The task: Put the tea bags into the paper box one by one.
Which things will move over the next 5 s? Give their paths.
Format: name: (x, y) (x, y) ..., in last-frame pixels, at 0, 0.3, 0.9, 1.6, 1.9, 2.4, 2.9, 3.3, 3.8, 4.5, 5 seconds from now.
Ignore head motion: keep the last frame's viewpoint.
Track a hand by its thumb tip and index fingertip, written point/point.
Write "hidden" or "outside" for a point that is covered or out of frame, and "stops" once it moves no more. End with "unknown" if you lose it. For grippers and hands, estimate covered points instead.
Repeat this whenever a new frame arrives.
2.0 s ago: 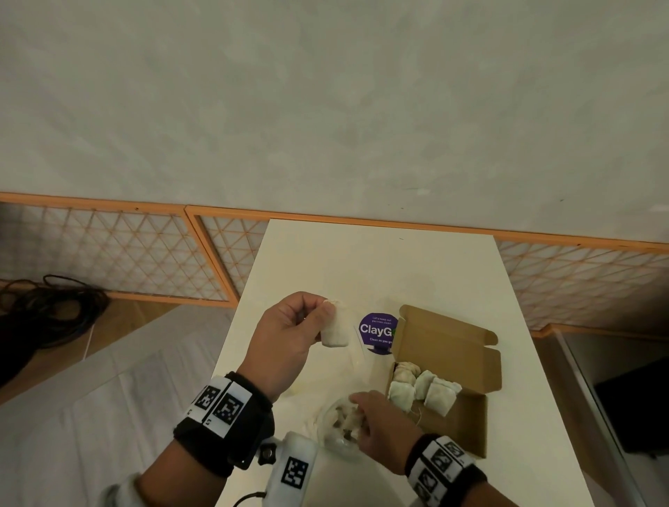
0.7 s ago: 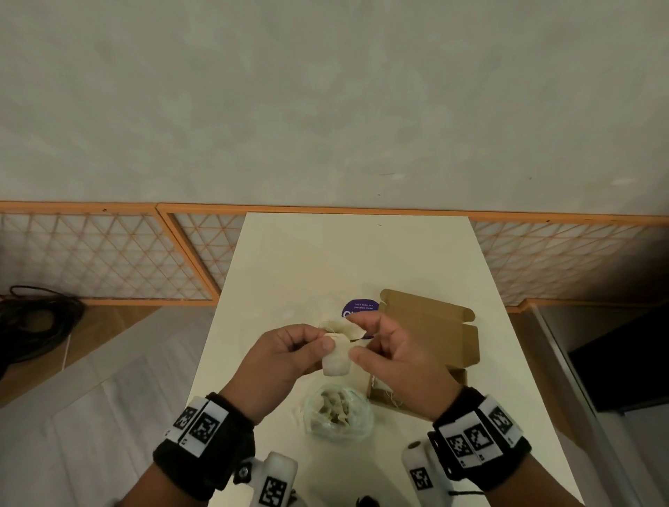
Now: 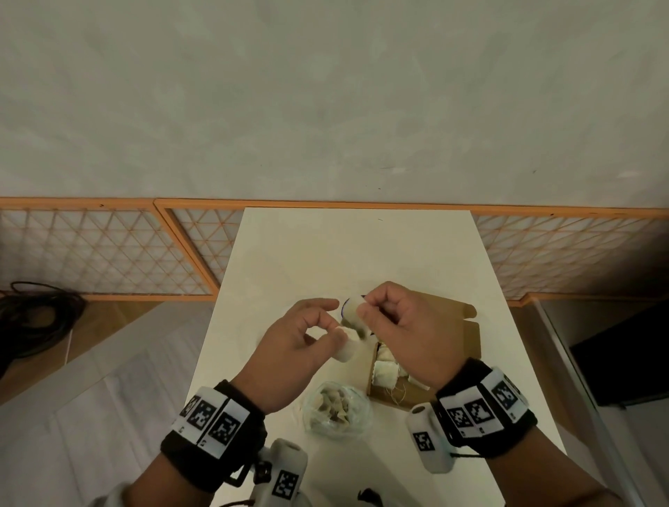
white tea bag: (346, 345) (341, 321) (367, 337) (448, 378) (417, 376) stops
white tea bag: hidden hidden hidden hidden hidden hidden hidden (348, 393) (346, 380) (344, 377) (308, 402)
small clear plastic bag of tea bags: (336, 409) (336, 409) (336, 409) (350, 409) (347, 410) (344, 413) (355, 408) (342, 413) (342, 413) (342, 413) (330, 409)
left hand: (341, 331)/(339, 339) (336, 305)/(339, 312) (360, 328)/(354, 318) (340, 398)/(341, 401) (332, 403)/(336, 395) (341, 415)/(341, 410) (345, 393)/(346, 404) (343, 383)/(344, 398) (346, 369)/(326, 387) (334, 364)/(334, 375) (299, 378)/(301, 390)
right hand: (363, 305)/(365, 314) (359, 307)/(354, 314) (365, 336)/(369, 341) (445, 377)/(453, 386) (417, 379)/(427, 384) (427, 366)/(436, 371) (409, 382)/(410, 386) (355, 401)/(353, 375) (354, 371)/(352, 373) (361, 373)/(356, 376) (347, 400)/(342, 393)

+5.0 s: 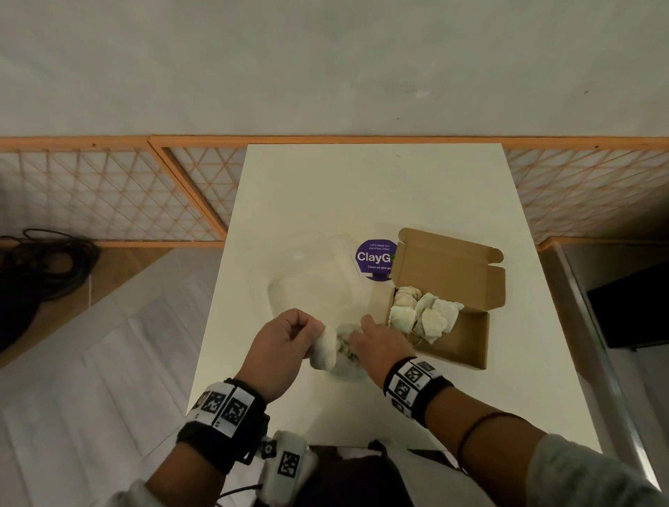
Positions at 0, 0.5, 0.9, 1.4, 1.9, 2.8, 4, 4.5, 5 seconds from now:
white tea bag: (324, 348) (332, 349) hidden hidden hidden (409, 363) (390, 323) (390, 334) (394, 306)
small clear plastic bag of tea bags: (346, 353) (351, 350) (378, 346) (381, 364) (372, 368) stops
left hand: (315, 324)/(317, 336) (333, 324)/(332, 336) (369, 359)/(366, 360) (365, 362)/(365, 363) (363, 355)/(359, 358) (409, 345)/(407, 353) (386, 296)/(389, 303) (372, 284)/(378, 281) (381, 300)/(389, 304)
right hand: (363, 345)/(357, 338) (377, 328)/(376, 332) (397, 317)/(396, 325) (408, 324)/(408, 336) (420, 318)/(416, 331) (449, 266)/(438, 277) (390, 311)/(391, 313) (390, 319)/(394, 329) (408, 300)/(405, 306)

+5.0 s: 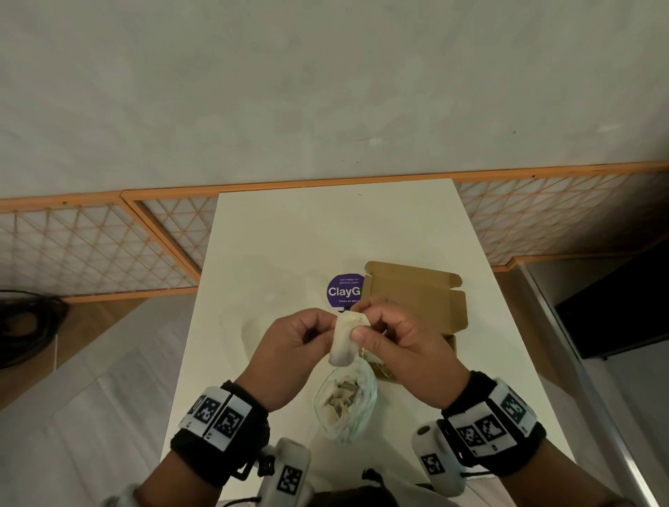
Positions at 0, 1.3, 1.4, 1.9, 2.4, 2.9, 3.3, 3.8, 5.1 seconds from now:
white tea bag: (346, 338) (399, 352) (401, 351) (401, 357) (399, 354) (397, 347) (405, 342) stops
small clear plastic bag of tea bags: (345, 400) (345, 400) (345, 400) (345, 400) (345, 400) (345, 400) (337, 395) (341, 386) (334, 384)
left hand: (339, 334)/(346, 337) (331, 395)/(331, 397) (331, 394)/(331, 395) (333, 392)/(333, 391) (329, 399)/(329, 396) (332, 400)/(334, 394) (317, 397)/(335, 373) (320, 379)/(344, 357) (362, 346)/(367, 343)
right hand: (360, 331)/(360, 337) (408, 345)/(408, 345) (405, 342)/(410, 340) (398, 359)/(423, 351) (400, 350)/(404, 343) (396, 333)/(402, 322) (341, 378)/(337, 381) (351, 370)/(345, 369) (391, 294)/(389, 288)

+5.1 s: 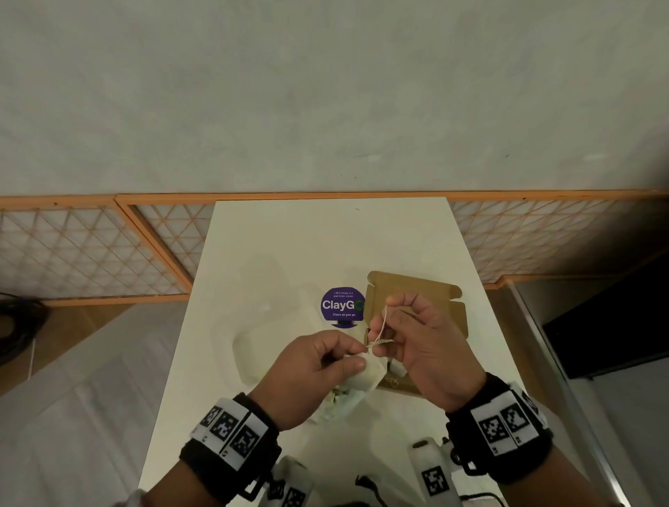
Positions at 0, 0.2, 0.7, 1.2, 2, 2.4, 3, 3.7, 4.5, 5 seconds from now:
white tea bag: (365, 373) (362, 383) (341, 347) (305, 357) (314, 375) (335, 388) (343, 373) (370, 322) (328, 337) (286, 370)
small clear plastic bag of tea bags: (337, 402) (337, 402) (337, 402) (310, 401) (331, 400) (331, 400) (331, 400) (331, 400) (331, 400) (321, 399)
left hand: (359, 363)/(364, 360) (362, 370)/(367, 366) (330, 342)/(330, 344) (299, 343)/(298, 347) (318, 374)/(313, 380) (336, 375)/(336, 377) (336, 384)/(338, 390) (345, 350)/(351, 355) (321, 328)/(323, 307) (294, 366)/(288, 362)
right hand: (389, 311)/(388, 305) (396, 296)/(394, 287) (348, 348)/(348, 350) (325, 391)/(338, 397) (357, 372)/(364, 372) (349, 372)/(354, 375) (342, 370)/(330, 348) (375, 327)/(371, 325) (344, 362)/(344, 353) (346, 378)/(339, 376)

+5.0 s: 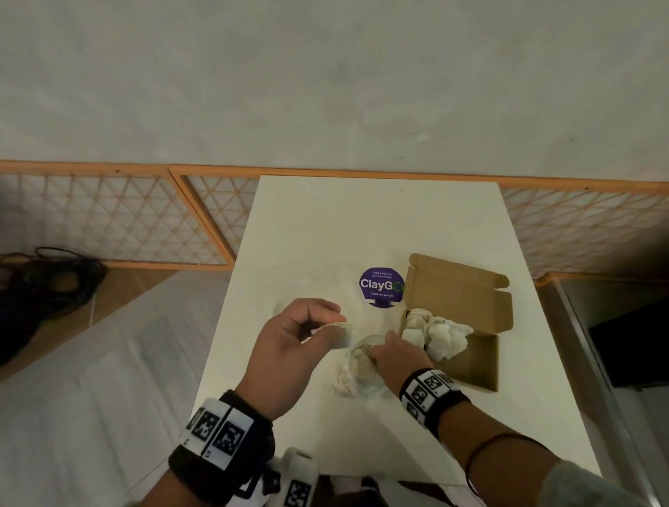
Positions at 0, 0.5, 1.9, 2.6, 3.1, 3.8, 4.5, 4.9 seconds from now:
white tea bag: (337, 336) (348, 340) (424, 324) (422, 301) (430, 313) (475, 345) (449, 354) (436, 359)
small clear plastic bag of tea bags: (360, 370) (366, 367) (386, 365) (386, 365) (386, 365) (381, 358) (373, 355) (366, 350)
left hand: (344, 332)/(338, 328) (347, 333)/(350, 331) (422, 314)/(432, 308) (427, 294)/(429, 275) (431, 312)/(424, 306) (374, 372)/(370, 362) (368, 373)/(365, 365) (356, 371)/(367, 369)
right hand: (383, 355)/(375, 353) (386, 331)/(386, 339) (463, 264)/(447, 277) (444, 283)/(429, 293) (425, 320)/(418, 319) (477, 347)/(478, 355) (422, 330)/(423, 330) (370, 367)/(359, 360)

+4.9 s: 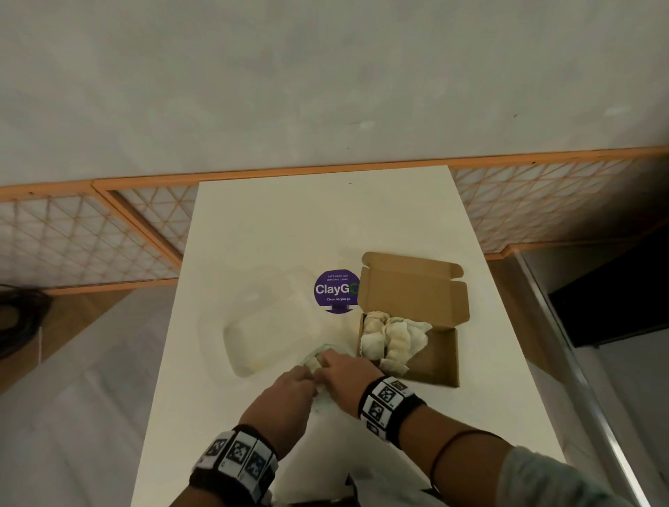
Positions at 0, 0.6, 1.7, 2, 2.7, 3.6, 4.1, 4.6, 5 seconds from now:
white tea bag: hidden (333, 351) (348, 345) (351, 342) (328, 345) (308, 315) (256, 350) (257, 371) (269, 371)
small clear plastic bag of tea bags: (322, 366) (325, 376) (318, 388) (318, 388) (318, 388) (318, 388) (318, 388) (302, 382) (306, 379)
left hand: (309, 394)/(323, 387) (313, 391)/(311, 383) (332, 327)/(339, 362) (335, 332)/(338, 358) (281, 282)/(307, 295) (268, 290)/(299, 289) (256, 339)/(261, 342) (256, 358)/(260, 364) (268, 357)/(272, 366)
right hand: (327, 383)/(316, 376) (348, 341)/(350, 352) (363, 318)/(361, 343) (361, 315)/(352, 325) (349, 334)/(339, 339) (320, 307)/(330, 304) (312, 356)/(305, 358) (312, 374)/(312, 375) (320, 374)/(312, 362)

